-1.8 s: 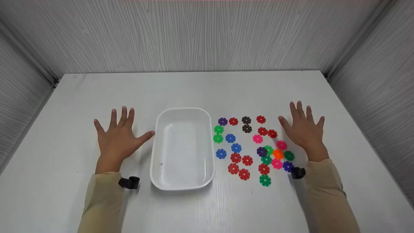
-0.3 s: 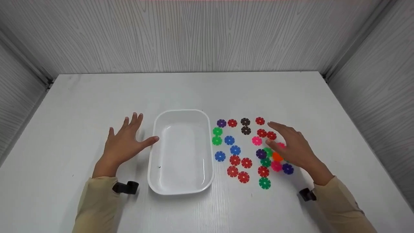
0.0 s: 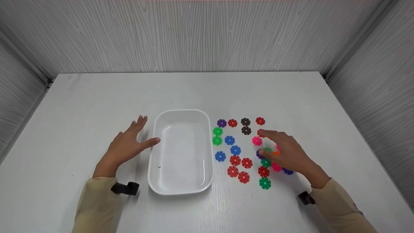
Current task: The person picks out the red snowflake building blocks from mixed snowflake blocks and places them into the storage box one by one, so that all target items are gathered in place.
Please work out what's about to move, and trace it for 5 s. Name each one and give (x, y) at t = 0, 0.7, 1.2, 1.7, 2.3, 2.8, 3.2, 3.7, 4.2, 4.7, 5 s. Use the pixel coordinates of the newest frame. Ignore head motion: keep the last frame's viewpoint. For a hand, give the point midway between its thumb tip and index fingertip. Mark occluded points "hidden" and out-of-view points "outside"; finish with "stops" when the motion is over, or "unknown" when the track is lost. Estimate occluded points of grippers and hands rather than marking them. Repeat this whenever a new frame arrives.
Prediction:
left hand: (150, 124) (154, 132) (154, 136) stops
right hand: (256, 141) (246, 161) (245, 164) (245, 163) (246, 164) (245, 163) (246, 164) (245, 164) (245, 166) stops

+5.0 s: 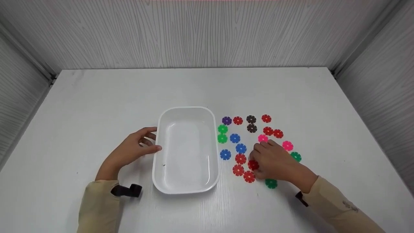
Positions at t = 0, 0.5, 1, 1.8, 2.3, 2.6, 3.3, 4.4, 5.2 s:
red snowflake block: (253, 165) (255, 156) (235, 152) (199, 164) stops
red snowflake block: (241, 159) (241, 159) (241, 159) (241, 159) (241, 159) (241, 159) (241, 159) (240, 159) (231, 149)
right hand: (253, 166) (254, 157) (233, 152) (204, 155) (225, 150) (234, 152) (239, 157) (239, 160) (229, 151)

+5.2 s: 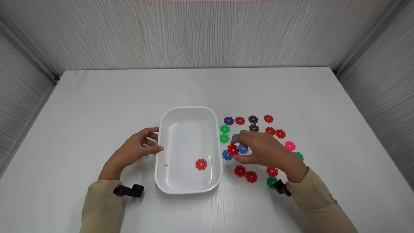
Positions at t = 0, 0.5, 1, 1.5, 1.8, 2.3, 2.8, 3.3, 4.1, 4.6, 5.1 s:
red snowflake block: (233, 150) (213, 157) (197, 164) (190, 168) (190, 176) stops
red snowflake block: (240, 171) (240, 171) (240, 171) (240, 171) (240, 171) (240, 171) (240, 171) (240, 171) (240, 172) (238, 163) (227, 154)
right hand: (232, 151) (211, 157) (195, 162) (189, 167) (191, 165) (220, 159) (234, 164) (238, 171) (238, 172) (237, 164) (226, 154)

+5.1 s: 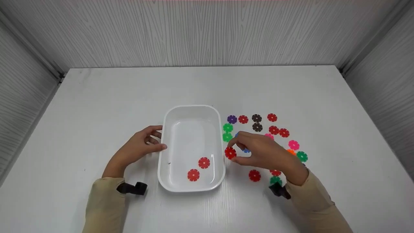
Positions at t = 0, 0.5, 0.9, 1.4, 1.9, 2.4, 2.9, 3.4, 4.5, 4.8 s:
red snowflake block: (230, 153) (213, 147) (194, 144) (187, 145) (187, 154) stops
right hand: (229, 152) (211, 146) (193, 143) (185, 143) (187, 143) (214, 146) (240, 160) (252, 175) (253, 175) (253, 170)

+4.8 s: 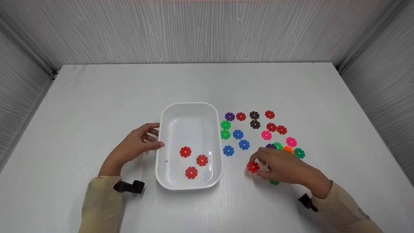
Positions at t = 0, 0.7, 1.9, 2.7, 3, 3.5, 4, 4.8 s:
red snowflake block: (253, 167) (234, 151) (209, 135) (204, 146) stops
right hand: (251, 168) (233, 152) (208, 133) (229, 132) (247, 139) (269, 158) (272, 166) (274, 167)

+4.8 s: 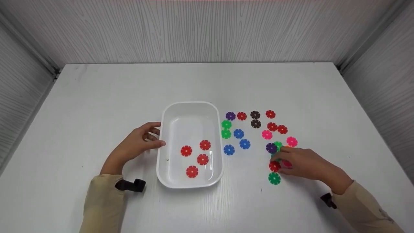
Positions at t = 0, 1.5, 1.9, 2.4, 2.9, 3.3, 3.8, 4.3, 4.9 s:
red snowflake block: (274, 166) (236, 151) (221, 155) (213, 162) (213, 163) (206, 164) stops
right hand: (274, 166) (235, 151) (220, 155) (212, 161) (211, 161) (213, 158) (231, 141) (253, 126) (278, 121)

